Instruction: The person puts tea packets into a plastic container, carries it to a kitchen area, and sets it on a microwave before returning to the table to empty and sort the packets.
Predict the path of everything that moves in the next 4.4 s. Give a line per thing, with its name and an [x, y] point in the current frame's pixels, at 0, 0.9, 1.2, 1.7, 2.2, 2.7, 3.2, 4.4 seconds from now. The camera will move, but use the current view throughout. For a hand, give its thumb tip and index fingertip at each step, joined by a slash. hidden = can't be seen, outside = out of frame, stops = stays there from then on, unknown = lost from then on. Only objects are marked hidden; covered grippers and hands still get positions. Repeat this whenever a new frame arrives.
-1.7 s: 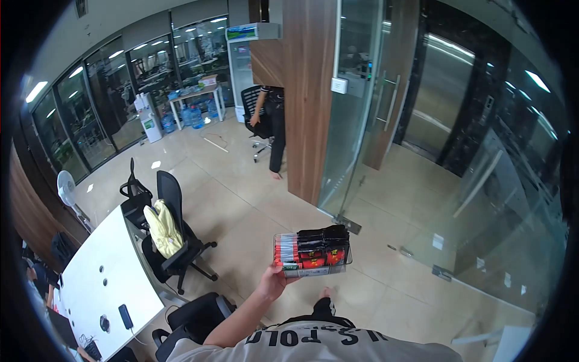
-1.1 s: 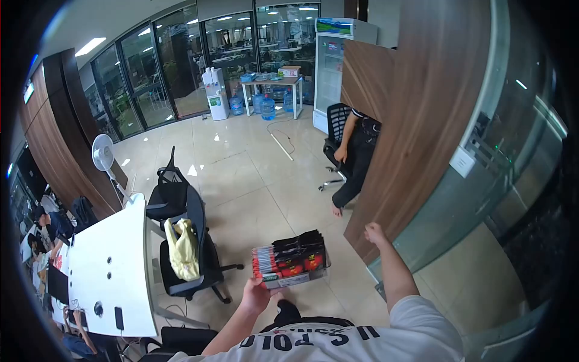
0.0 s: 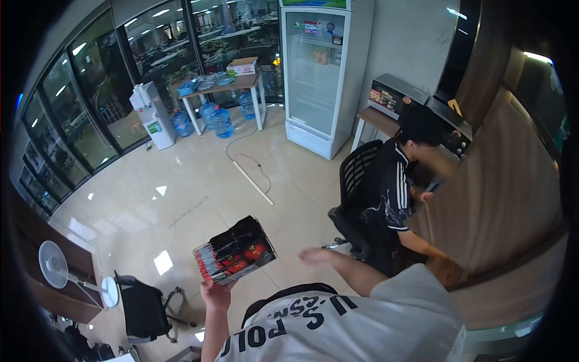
clear plastic container of tea packets: [234, 252] [293, 115] [313, 108] [354, 84] [392, 76] [397, 81] [396, 84] [393, 69]
left hand: [211, 281]/[216, 261] [273, 103]/[283, 108] [299, 96]/[305, 101] [342, 75]/[348, 79] [381, 69]/[384, 68] [386, 76]/[389, 75] [385, 79]/[386, 77] [352, 31]/[353, 35]
right hand: [301, 259]/[300, 262] [309, 115]/[311, 116] [329, 106]/[331, 107] [367, 82]/[369, 85] [396, 77]/[398, 79] [403, 82]/[406, 84] [403, 85]/[407, 89] unknown

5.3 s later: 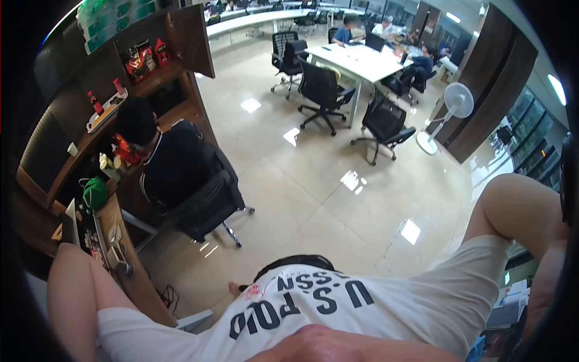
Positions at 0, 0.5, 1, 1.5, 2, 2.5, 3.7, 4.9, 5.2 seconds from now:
left hand: [290, 270]/[312, 224] [317, 250]/[332, 214] [313, 252]/[328, 222] [295, 333]/[333, 281] unknown

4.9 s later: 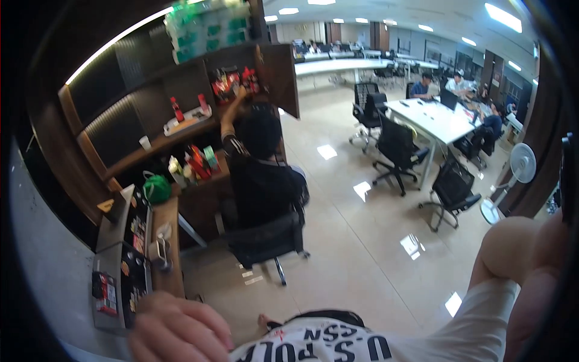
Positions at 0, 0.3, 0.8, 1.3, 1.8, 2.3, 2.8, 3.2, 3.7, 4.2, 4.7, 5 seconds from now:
clear plastic container of tea packets: [105, 293] [105, 293] [105, 293] [105, 293] [102, 292] [101, 291] [96, 286] [98, 287] [106, 281] [194, 256] [365, 206] [428, 198]
left hand: outside [264, 360]/[279, 354] [220, 290]/[220, 284] [132, 274]/[127, 273] [102, 304]/[97, 312] [109, 301]/[99, 311] [108, 301]/[97, 309] [111, 299]/[96, 307] [119, 295]/[102, 305] [197, 278]/[172, 261] [352, 227]/[340, 195] [415, 204]/[411, 175]

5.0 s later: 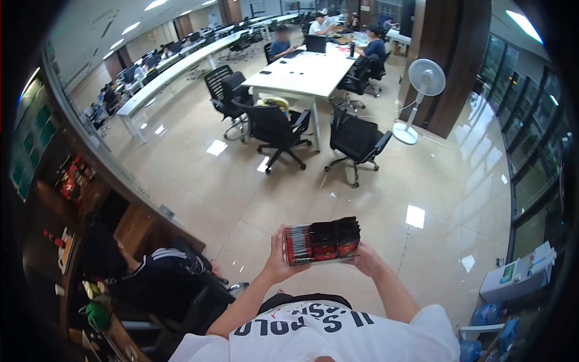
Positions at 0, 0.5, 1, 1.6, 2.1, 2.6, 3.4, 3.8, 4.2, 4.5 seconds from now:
clear plastic container of tea packets: [321, 243] [310, 197] [234, 145] [215, 100] [200, 98] [178, 86] [173, 74] [184, 66] [198, 57] [207, 49]
left hand: [305, 263]/[282, 227] [284, 204]/[293, 202] [222, 161]/[228, 161] [206, 115]/[211, 116] [193, 110]/[198, 111] [172, 97]/[175, 98] [169, 82]/[171, 83] [179, 72]/[181, 72] [193, 61]/[195, 61] [203, 53]/[205, 53]
right hand: [350, 251]/[341, 239] [330, 213]/[329, 204] [253, 153]/[256, 145] [227, 101]/[227, 101] [209, 96]/[211, 100] [184, 86]/[186, 87] [178, 74]/[179, 76] [189, 68]/[191, 70] [201, 60]/[204, 61] [211, 50]/[214, 52]

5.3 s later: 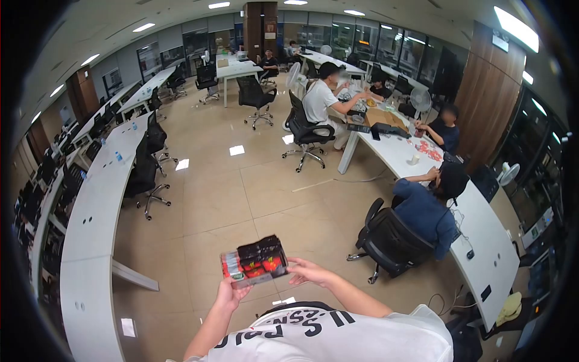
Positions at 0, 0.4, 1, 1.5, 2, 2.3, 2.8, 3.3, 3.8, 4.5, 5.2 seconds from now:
clear plastic container of tea packets: [254, 262] [230, 197] [210, 142] [213, 109] [219, 93] [216, 85] [218, 75] [215, 75] [206, 70] [207, 63] [213, 64]
left hand: [236, 279]/[244, 276] [214, 207]/[221, 206] [201, 147]/[204, 148] [204, 111]/[207, 113] [212, 95]/[215, 96] [211, 87]/[213, 88] [212, 77]/[214, 77] [210, 76]/[211, 76] [203, 71]/[204, 72] [203, 64]/[205, 64] [209, 64]/[210, 65]
right hand: [288, 269]/[287, 261] [277, 193]/[275, 195] [228, 123]/[228, 128] [257, 98]/[257, 100] [238, 81]/[236, 83] [230, 73]/[229, 75] [232, 63]/[231, 65] [223, 70]/[224, 71] [213, 64]/[214, 65] stops

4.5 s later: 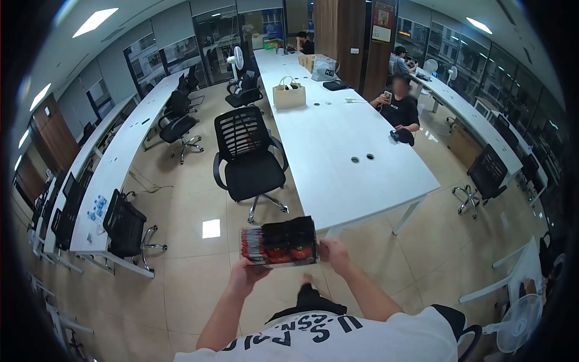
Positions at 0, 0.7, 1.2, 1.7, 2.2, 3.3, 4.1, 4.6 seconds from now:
clear plastic container of tea packets: [279, 243] [283, 154] [322, 159] [339, 156] [334, 158] [311, 134] stops
left hand: [252, 261]/[263, 254] [265, 158]/[269, 157] [312, 148]/[320, 150] [339, 143]/[346, 150] [341, 145]/[343, 153] [310, 126]/[312, 131] stops
right hand: [322, 239]/[328, 252] [305, 163]/[301, 170] [314, 166]/[315, 173] [308, 166]/[313, 173] [311, 168]/[318, 175] [309, 171]/[312, 182] [306, 166]/[312, 172] [238, 96]/[241, 92]

